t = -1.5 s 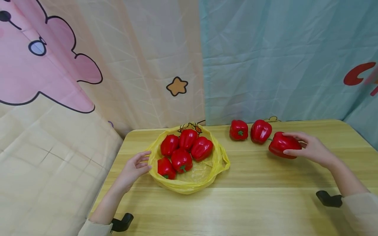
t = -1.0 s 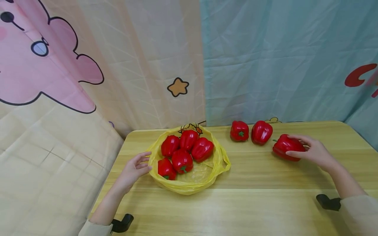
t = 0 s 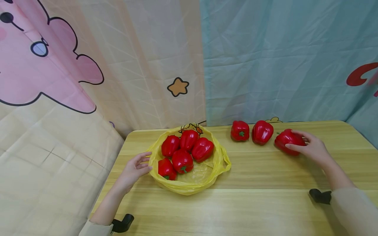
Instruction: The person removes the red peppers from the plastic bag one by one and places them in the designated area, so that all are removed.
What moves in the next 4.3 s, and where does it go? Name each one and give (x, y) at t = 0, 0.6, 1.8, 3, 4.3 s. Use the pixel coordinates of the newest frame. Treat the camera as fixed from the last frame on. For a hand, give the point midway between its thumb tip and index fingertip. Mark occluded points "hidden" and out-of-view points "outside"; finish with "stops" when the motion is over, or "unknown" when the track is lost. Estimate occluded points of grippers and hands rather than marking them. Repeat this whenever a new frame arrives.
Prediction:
red bell pepper: (290, 142) (287, 136) (286, 131) stops
right hand: (290, 137) (287, 131) (287, 124) (289, 115) (237, 118)

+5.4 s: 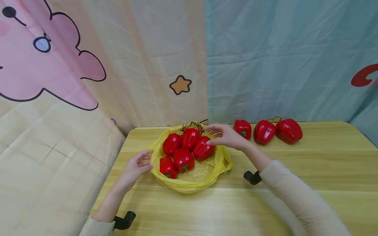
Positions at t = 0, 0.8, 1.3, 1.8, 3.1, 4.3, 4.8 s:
right hand: (205, 137) (199, 142) (201, 145) (201, 148) (202, 149) stops

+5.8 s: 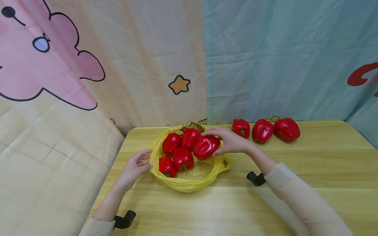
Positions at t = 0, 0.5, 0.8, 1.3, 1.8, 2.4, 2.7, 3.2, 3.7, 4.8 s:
red bell pepper: (206, 147) (214, 147) (219, 147) (226, 147) (234, 148) (241, 151) (243, 153) (245, 153) (245, 151) (244, 148)
right hand: (206, 146) (214, 146) (219, 146) (228, 147) (236, 148) (242, 151) (244, 152) (246, 152) (246, 150) (247, 148)

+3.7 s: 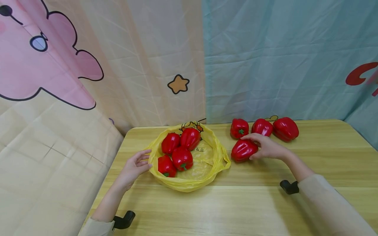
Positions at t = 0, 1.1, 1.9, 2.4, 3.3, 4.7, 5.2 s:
right hand: (245, 149) (246, 147) (245, 141) (238, 141) (214, 138) (181, 140) (178, 139)

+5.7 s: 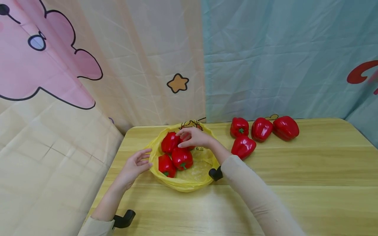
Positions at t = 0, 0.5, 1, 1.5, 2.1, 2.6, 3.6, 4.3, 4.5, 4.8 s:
right hand: (176, 142) (178, 146) (181, 150) (181, 151) (182, 153) (182, 155) (182, 156) (182, 154) (183, 153) (185, 150)

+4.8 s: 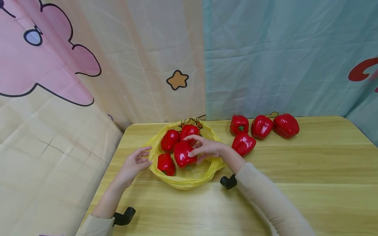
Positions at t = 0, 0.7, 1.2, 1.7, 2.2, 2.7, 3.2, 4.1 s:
red bell pepper: (185, 154) (189, 148) (193, 144) (204, 140) (213, 138) (223, 138) (232, 136) (252, 137)
right hand: (184, 148) (189, 142) (195, 138) (205, 134) (215, 133) (225, 133) (235, 132) (256, 134)

